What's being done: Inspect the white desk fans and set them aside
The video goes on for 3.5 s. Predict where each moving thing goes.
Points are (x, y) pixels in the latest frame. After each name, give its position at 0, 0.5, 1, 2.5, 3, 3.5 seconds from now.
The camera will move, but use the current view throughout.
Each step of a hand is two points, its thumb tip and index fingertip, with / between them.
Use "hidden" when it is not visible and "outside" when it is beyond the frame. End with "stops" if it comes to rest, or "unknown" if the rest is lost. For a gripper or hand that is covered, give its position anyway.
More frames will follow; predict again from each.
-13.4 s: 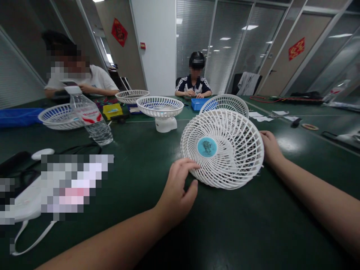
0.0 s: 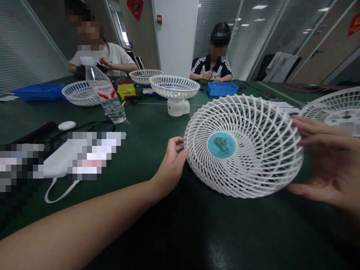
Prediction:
white spiral fan grille with blue center: (243, 146) (241, 145) (241, 145) (230, 148) stops
white desk fan body: (335, 116) (335, 116) (335, 116) (347, 115) (297, 103) (248, 90)
white desk fan body: (244, 154) (242, 154) (241, 154) (231, 157) stops
right hand: (278, 183)/(300, 140) (283, 177)/(308, 128) (280, 177)/(305, 129) (330, 128)/(331, 127) unknown

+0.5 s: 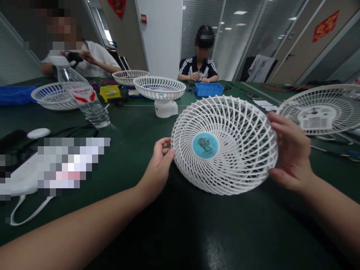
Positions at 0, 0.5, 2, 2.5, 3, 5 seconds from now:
white spiral fan grille with blue center: (224, 144) (224, 144) (217, 147) (219, 148) (219, 147) (318, 111)
white desk fan body: (321, 113) (321, 113) (314, 111) (274, 102) (230, 91) (230, 91)
white desk fan body: (226, 152) (225, 153) (217, 157) (218, 157) (220, 155) (338, 120)
left hand: (173, 148)/(173, 140) (172, 147)/(172, 140) (170, 145)/(171, 141) (172, 146)/(172, 141) (169, 145)/(172, 141) (194, 176)/(197, 170)
right hand: (262, 172)/(279, 126) (260, 172)/(276, 126) (302, 123)/(303, 122) unknown

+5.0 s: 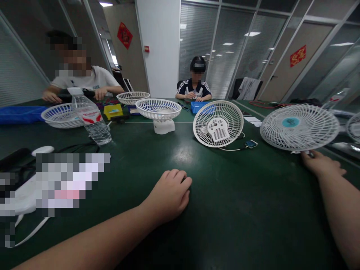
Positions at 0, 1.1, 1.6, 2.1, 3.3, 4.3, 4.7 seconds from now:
white spiral fan grille with blue center: (298, 127) (298, 127) (299, 126) (330, 105) (222, 136) (217, 162) (216, 162)
white desk fan body: (218, 125) (214, 160) (209, 165) (208, 164) (217, 179) (219, 169) (218, 169)
white desk fan body: (298, 141) (282, 137) stops
left hand: (189, 191)/(192, 185) (194, 210)/(200, 189) (181, 197)/(188, 194) (181, 192)/(184, 192) (164, 160)/(167, 153) (180, 188)/(175, 155) (180, 187)/(175, 155)
right hand: (299, 150)/(312, 152) (292, 147)/(336, 136) (292, 147)/(332, 134) (302, 137)/outside (247, 169)/(266, 126) (255, 194)/(245, 129) (253, 192)/(242, 133)

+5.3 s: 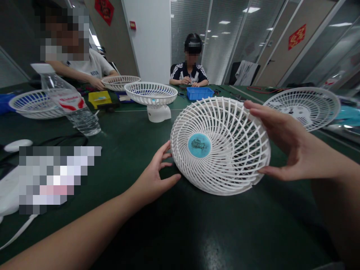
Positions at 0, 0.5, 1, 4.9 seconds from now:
left hand: (180, 175)/(172, 140) (180, 174)/(171, 142) (180, 172)/(171, 142) (173, 168)/(171, 144)
right hand: (259, 174)/(253, 113) (258, 175)/(253, 116) (254, 174)/(250, 122) (247, 143)/(244, 136)

